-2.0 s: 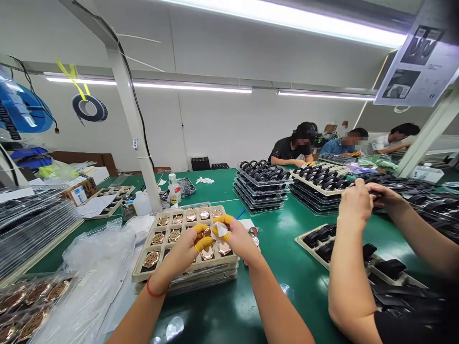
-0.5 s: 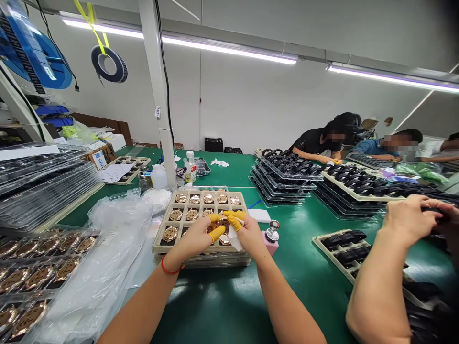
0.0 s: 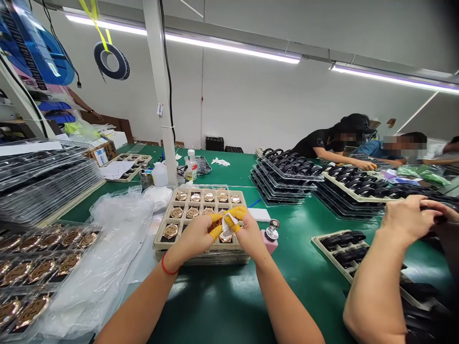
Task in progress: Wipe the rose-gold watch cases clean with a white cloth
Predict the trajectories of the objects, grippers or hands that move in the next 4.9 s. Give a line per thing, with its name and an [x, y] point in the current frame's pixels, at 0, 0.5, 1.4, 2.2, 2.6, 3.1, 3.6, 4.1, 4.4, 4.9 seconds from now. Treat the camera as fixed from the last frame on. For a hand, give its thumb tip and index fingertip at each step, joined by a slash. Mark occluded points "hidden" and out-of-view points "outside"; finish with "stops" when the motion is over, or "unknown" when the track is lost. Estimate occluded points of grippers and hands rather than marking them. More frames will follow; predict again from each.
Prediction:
white cloth: [229, 226] [234, 217] [230, 227] [240, 224] [235, 224] [231, 228] [239, 230] [242, 223] [241, 228] [236, 231]
rose-gold watch case: [221, 226] [226, 221] [224, 224] [231, 225] [225, 220] [221, 225] [224, 226] [230, 223] [229, 223] [225, 221]
left hand: [221, 229]/[224, 233] [216, 221]/[223, 223] [220, 230]/[221, 239] [228, 227]/[233, 229] [222, 222]/[226, 217] [216, 221]/[222, 222] [226, 225]/[232, 224] [227, 228]/[233, 223] [226, 224]/[230, 229] [226, 223]/[229, 223]
right hand: [225, 218]/[222, 215] [229, 214]/[225, 213] [228, 217]/[225, 219] [234, 213]/[224, 216] [228, 221]/[224, 215] [221, 227]/[220, 223] [229, 231]/[224, 223] [237, 218]/[225, 216] [243, 216]/[231, 215] [228, 226]/[229, 227]

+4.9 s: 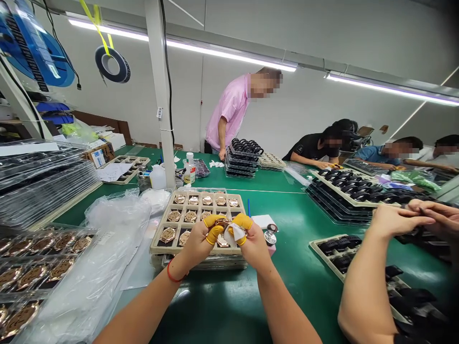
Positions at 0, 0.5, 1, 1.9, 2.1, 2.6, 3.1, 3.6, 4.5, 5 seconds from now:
white cloth: [234, 235] [222, 243] [226, 241] [225, 236] [230, 236] [227, 232] [235, 228] [235, 240] [292, 224] [275, 219]
rose-gold watch case: [223, 225] [219, 222] [222, 224] [221, 220] [216, 229] [219, 230] [214, 228] [227, 243] [236, 219] [237, 217]
left hand: [225, 227]/[227, 227] [220, 221]/[221, 222] [221, 216]/[224, 232] [222, 224]/[224, 214] [228, 239]/[231, 219] [226, 243]/[235, 222] [220, 232]/[218, 223] [235, 262]/[236, 252] [245, 222]/[242, 218] [196, 199]/[194, 195]
right hand: [226, 230]/[227, 231] [217, 232]/[219, 229] [226, 231]/[223, 233] [220, 226]/[222, 219] [224, 224]/[223, 233] [218, 228]/[215, 219] [231, 218]/[228, 216] [235, 225]/[236, 227] [303, 209]/[302, 212] [280, 204]/[274, 201]

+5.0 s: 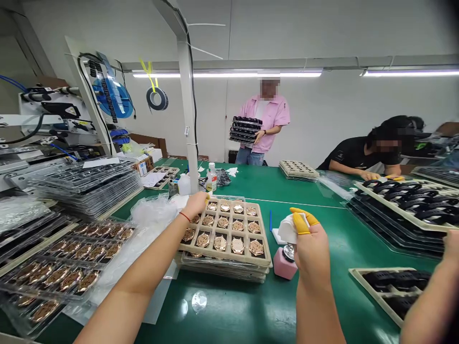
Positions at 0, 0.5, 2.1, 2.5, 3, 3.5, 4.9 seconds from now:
white cloth: [288, 228] [268, 226] [233, 233] [231, 239] [240, 232] [236, 236] [257, 235]
rose-gold watch case: [199, 203] [199, 203] [225, 234] [223, 238] [232, 240] [229, 240] [237, 238]
left hand: [215, 205]/[213, 201] [207, 196]/[204, 196] [224, 242]/[217, 249] [218, 243]/[214, 253] [222, 243]/[225, 254] [225, 240]/[223, 248] [238, 240]/[240, 247]
right hand: [293, 213]/[289, 210] [261, 217]/[264, 214] [231, 229]/[227, 225] [226, 235]/[219, 232] [231, 228]/[227, 230] [233, 234]/[226, 229] [250, 224]/[249, 221]

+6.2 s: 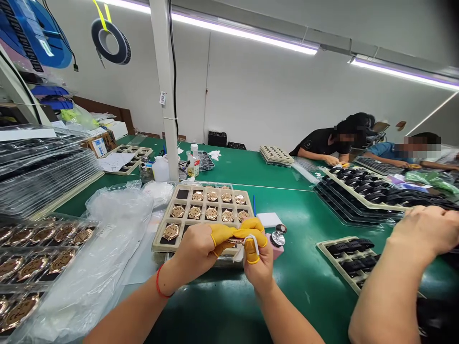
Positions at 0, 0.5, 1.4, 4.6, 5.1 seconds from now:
white cloth: [250, 246] [235, 263] [251, 254] [245, 247] [235, 246]
rose-gold watch case: [234, 243] [226, 252] [240, 257] [228, 241] [235, 239]
left hand: [228, 240]/[237, 237] [224, 243]/[235, 245] [233, 253]/[230, 259] [233, 257]/[234, 250] [222, 244]/[232, 240]
right hand: [246, 239]/[236, 235] [226, 257]/[227, 255] [247, 239]/[239, 242] [231, 241]/[233, 237] [233, 243]/[227, 234]

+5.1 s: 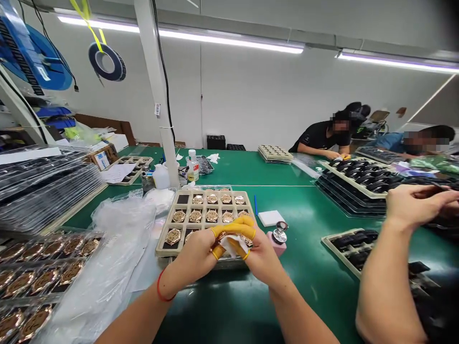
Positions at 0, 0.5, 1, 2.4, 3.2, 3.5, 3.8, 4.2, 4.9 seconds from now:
white cloth: [232, 245] [228, 257] [241, 277] [242, 246] [243, 233] [245, 238] [234, 246] [235, 236] [243, 252]
rose-gold watch case: [233, 239] [221, 249] [224, 265] [228, 238] [238, 246] [223, 228] [224, 250] [232, 256] [225, 246]
left hand: [221, 245]/[232, 240] [218, 238]/[226, 234] [220, 257]/[233, 251] [226, 250]/[232, 244] [230, 244]/[233, 248] [223, 239]/[224, 250] [219, 244]/[217, 255] [231, 255]/[232, 250] [220, 247]/[226, 240]
right hand: [230, 242]/[224, 234] [221, 251]/[220, 250] [227, 272]/[235, 272] [232, 242]/[229, 228] [237, 218]/[236, 227] [242, 230]/[238, 227] [229, 240]/[223, 243] [230, 237]/[229, 242] [233, 247]/[224, 242]

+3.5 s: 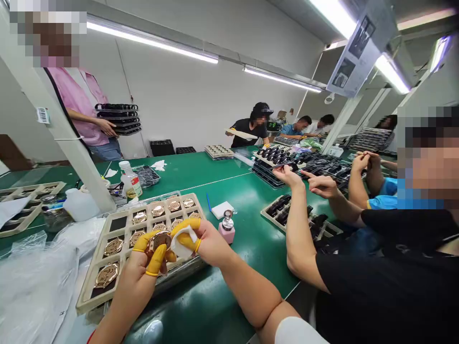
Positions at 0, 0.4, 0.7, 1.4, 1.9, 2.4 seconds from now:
white cloth: [182, 243] [173, 255] [173, 245] [179, 258] [189, 280] [179, 265]
rose-gold watch case: [160, 242] [165, 264] [171, 266] [160, 261] [167, 286] [161, 256]
left hand: [162, 253]/[167, 264] [159, 261]/[160, 272] [167, 267]/[171, 261] [155, 264]/[161, 254] [151, 288]/[167, 278] [160, 262]/[161, 245]
right hand: [176, 237]/[176, 234] [166, 252]/[161, 258] [166, 248]/[169, 253] [170, 257]/[158, 257] [169, 298]/[178, 285] [169, 270]/[177, 264]

